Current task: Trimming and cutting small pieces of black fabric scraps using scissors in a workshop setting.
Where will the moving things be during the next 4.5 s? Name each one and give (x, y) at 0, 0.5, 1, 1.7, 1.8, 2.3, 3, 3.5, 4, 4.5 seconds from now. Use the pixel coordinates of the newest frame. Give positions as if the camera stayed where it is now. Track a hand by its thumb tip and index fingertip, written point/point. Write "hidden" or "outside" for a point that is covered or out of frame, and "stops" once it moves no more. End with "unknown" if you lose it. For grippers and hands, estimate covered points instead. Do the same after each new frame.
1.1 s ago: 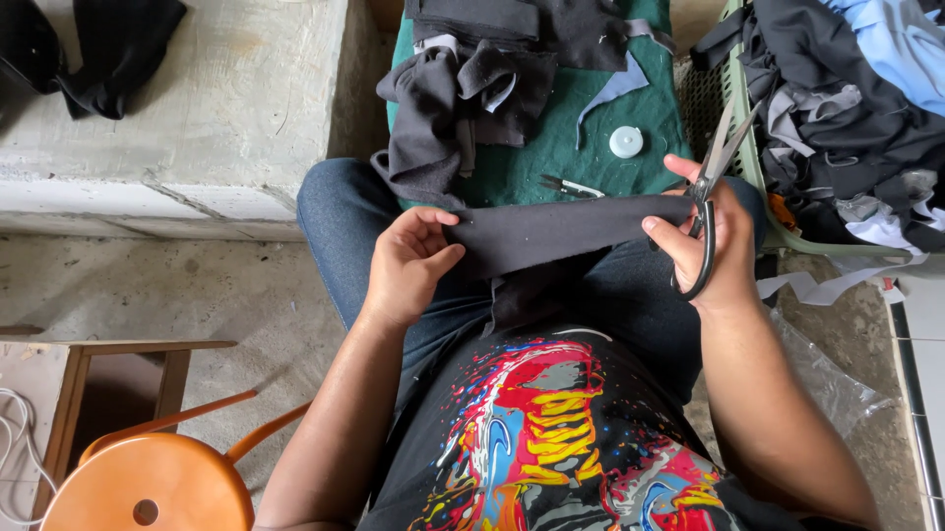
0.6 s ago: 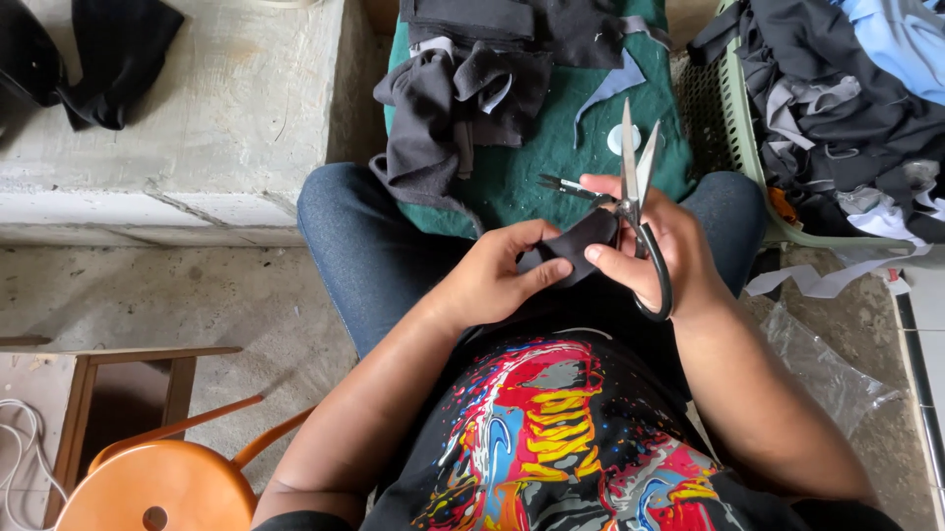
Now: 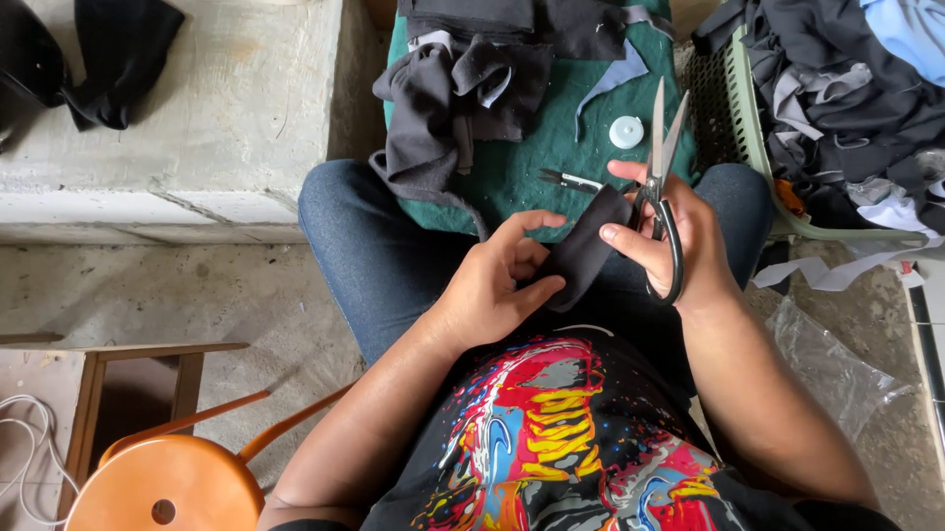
black-handled scissors: (656, 193) (648, 197) (627, 210) (614, 226) (610, 227) (643, 223) (642, 210) (613, 200) (629, 187) (637, 179)
black fabric strip: (585, 248) (557, 245) (530, 211) (543, 249) (540, 251) (552, 250) (555, 260) (541, 275) (538, 258) (547, 244)
left hand: (559, 284)/(562, 227) (556, 285)/(564, 251) (518, 223)/(539, 176) (535, 262)/(532, 223) (538, 265)/(536, 225) (537, 245)/(549, 218) (549, 253)/(542, 236) (541, 255)/(532, 233) (533, 281)/(530, 243) (536, 270)/(532, 255)
right hand: (611, 230)/(626, 166) (606, 230)/(612, 177) (571, 254)/(595, 184) (568, 263)/(579, 204) (566, 265)/(577, 204) (572, 267)/(609, 189) (579, 230)/(592, 193) (553, 247)/(570, 186) (565, 235)/(584, 177) (578, 222)/(595, 165)

